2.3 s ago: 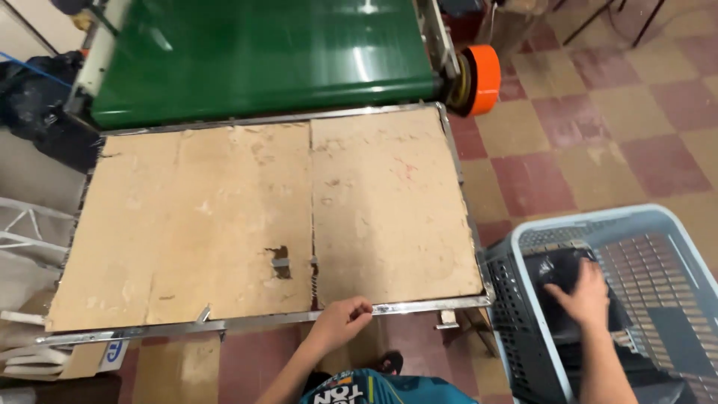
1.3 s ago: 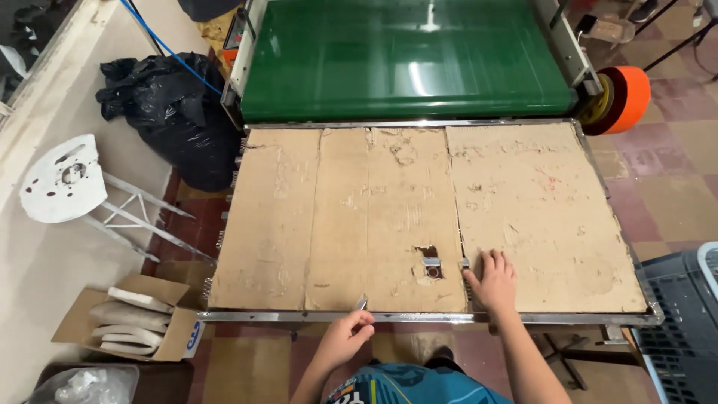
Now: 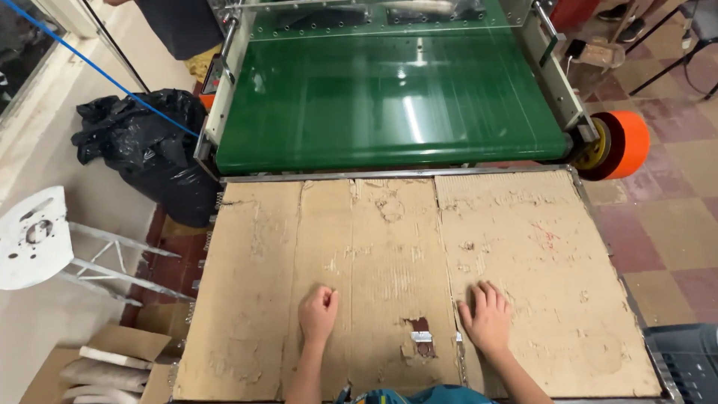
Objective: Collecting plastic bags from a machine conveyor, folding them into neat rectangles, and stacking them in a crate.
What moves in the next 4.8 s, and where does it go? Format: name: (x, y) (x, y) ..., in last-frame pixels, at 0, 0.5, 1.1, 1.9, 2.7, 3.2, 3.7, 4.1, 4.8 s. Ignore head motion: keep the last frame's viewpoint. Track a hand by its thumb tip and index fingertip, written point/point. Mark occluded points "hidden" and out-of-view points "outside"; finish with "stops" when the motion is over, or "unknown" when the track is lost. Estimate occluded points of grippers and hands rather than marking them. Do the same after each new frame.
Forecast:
dark grey plastic bag: (325, 17) (325, 17) (325, 17) (325, 17) (325, 17) (277, 167) (233, 356) (284, 269) (282, 251)
dark grey plastic bag: (435, 12) (435, 12) (435, 12) (435, 12) (435, 12) (459, 171) (487, 251) stops
left hand: (333, 294)/(331, 304) (333, 294)/(331, 303) (333, 295)/(332, 303) (333, 205)/(333, 208) (281, 170)/(298, 172) (271, 267)/(278, 270) outside (237, 268)/(221, 253) (226, 335)/(223, 344)
right hand: (460, 303)/(473, 286) (459, 302)/(472, 285) (460, 302)/(472, 286) (467, 204)/(469, 204) (467, 160)/(453, 170) (482, 287)/(480, 290) outside/(390, 365) (365, 269)/(373, 273) (371, 294)/(381, 295)

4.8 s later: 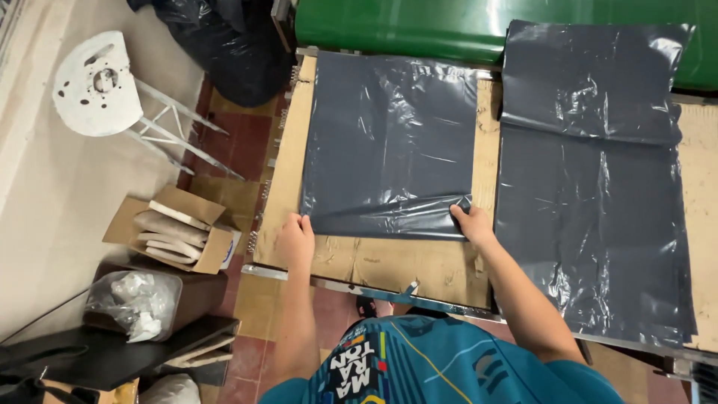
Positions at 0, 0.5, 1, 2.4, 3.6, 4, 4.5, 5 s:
dark grey plastic bag: (390, 146) (390, 162) (372, 166) (375, 210) (400, 237) stops
dark grey plastic bag: (592, 185) (592, 185) (592, 185) (592, 185) (592, 185) (570, 204) (604, 195) (636, 329)
left hand: (306, 219)/(302, 227) (392, 205)/(382, 185) (391, 146)/(391, 144) (337, 247)/(318, 212) (409, 244)/(404, 218) (545, 344)/(545, 290) (529, 307)/(541, 293) outside
right hand: (450, 209)/(457, 212) (462, 138)/(474, 116) (437, 100)/(441, 88) (418, 208)/(440, 184) (626, 291)/(650, 287) (653, 290)/(681, 293) outside outside

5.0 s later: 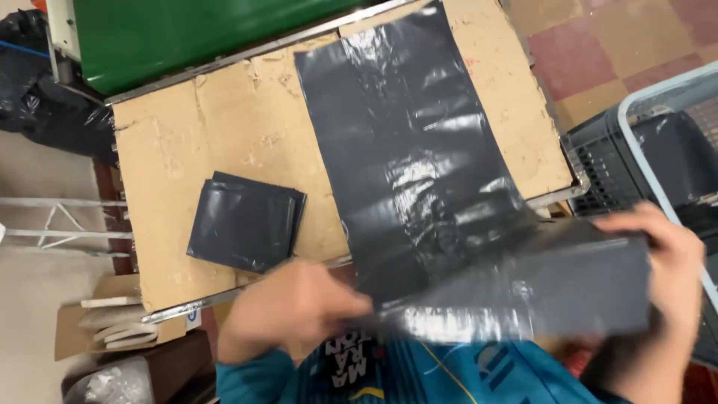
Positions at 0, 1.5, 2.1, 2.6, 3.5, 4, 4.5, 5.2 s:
dark grey plastic bag: (246, 222) (246, 222) (246, 222) (246, 222) (246, 222) (246, 222) (224, 211) (237, 218)
dark grey plastic bag: (432, 202) (403, 166) (402, 162) (441, 171) (466, 173) (355, 189) (305, 192) (242, 213)
left hand: (353, 310)/(358, 317) (304, 117)/(343, 120) (365, 212)/(349, 204) (424, 179)/(417, 190) (429, 149)/(418, 139) (247, 218)/(235, 220) (189, 218)/(178, 215) (209, 224)/(179, 206)
right hand: (606, 240)/(605, 224) (457, 111)/(452, 103) (476, 195)/(464, 169) (414, 233)/(404, 214) (480, 201)/(479, 209) (374, 204)/(380, 186) (297, 214)/(306, 202) (233, 259)/(226, 229)

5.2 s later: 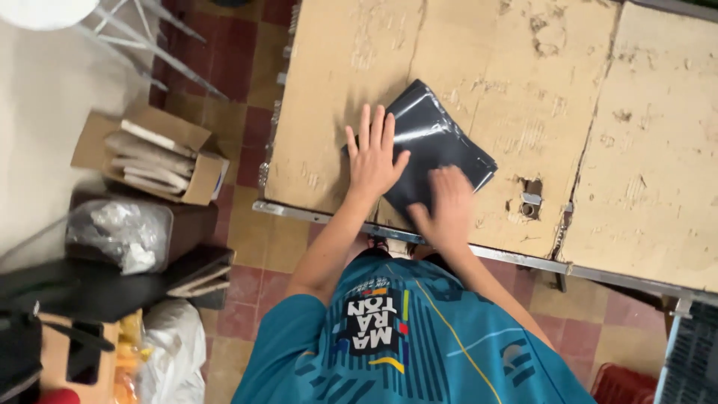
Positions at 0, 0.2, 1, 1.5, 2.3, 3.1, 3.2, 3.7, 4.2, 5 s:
dark grey plastic bag: (417, 155) (418, 155) (632, 241) outside outside hidden hidden hidden hidden hidden
dark grey plastic bag: (424, 151) (426, 152) (665, 248) outside outside hidden hidden hidden hidden hidden
left hand: (407, 152)/(392, 116) (408, 156)/(391, 115) (699, 253)/outside outside (673, 285)/(668, 276) (457, 216)/(449, 220) (441, 213)/(430, 218) (418, 149)/(412, 162) (413, 144)/(407, 157) (410, 147)/(405, 160)
right hand: (410, 201)/(429, 170) (389, 209)/(410, 166) (643, 261)/(675, 238) outside outside (600, 199)/(630, 182) (593, 200)/(622, 184) (585, 201)/(617, 185) (579, 201)/(618, 183) (575, 200)/(613, 183)

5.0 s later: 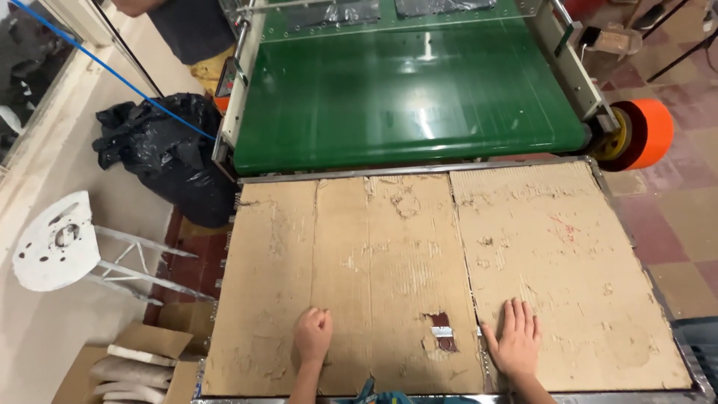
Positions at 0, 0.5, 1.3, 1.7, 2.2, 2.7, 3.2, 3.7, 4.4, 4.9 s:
dark grey plastic bag: (333, 15) (333, 15) (333, 15) (333, 15) (333, 15) (323, 157) (308, 321) (323, 251) (314, 258) (323, 266)
dark grey plastic bag: (444, 7) (444, 7) (444, 7) (444, 7) (444, 7) (474, 146) (519, 245) stops
left hand: (325, 314)/(320, 327) (328, 311)/(321, 329) (360, 213)/(357, 215) (344, 180)/(345, 187) (319, 168)/(332, 172) (304, 238)/(306, 243) outside/(323, 399) (257, 285)/(242, 283) (261, 352)/(253, 360) (340, 256)/(336, 248)
right hand: (483, 324)/(508, 300) (482, 324)/(508, 300) (475, 213)/(479, 210) (479, 182)/(476, 185) (489, 152)/(476, 162) (496, 247)/(497, 253) outside/(461, 360) (387, 270)/(397, 267) (409, 312)/(419, 308) (366, 204)/(364, 179)

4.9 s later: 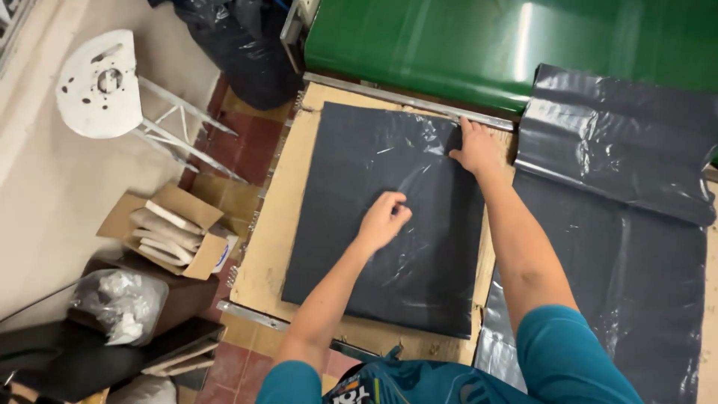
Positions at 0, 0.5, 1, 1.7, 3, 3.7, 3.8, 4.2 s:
dark grey plastic bag: (387, 219) (375, 259) (364, 278) (371, 286) (395, 312) stops
dark grey plastic bag: (606, 236) (606, 236) (606, 236) (606, 236) (552, 273) (566, 390) (567, 361) (525, 262)
left hand: (408, 212)/(406, 199) (291, 184)/(325, 189) (376, 239)/(372, 211) (328, 328)/(320, 321) (476, 400)/(520, 372) outside outside (542, 199)/(513, 192)
right hand: (451, 153)/(460, 121) (440, 296)/(436, 289) (371, 271)/(386, 234) (341, 337)/(342, 299) outside outside outside (694, 258)/(710, 260)

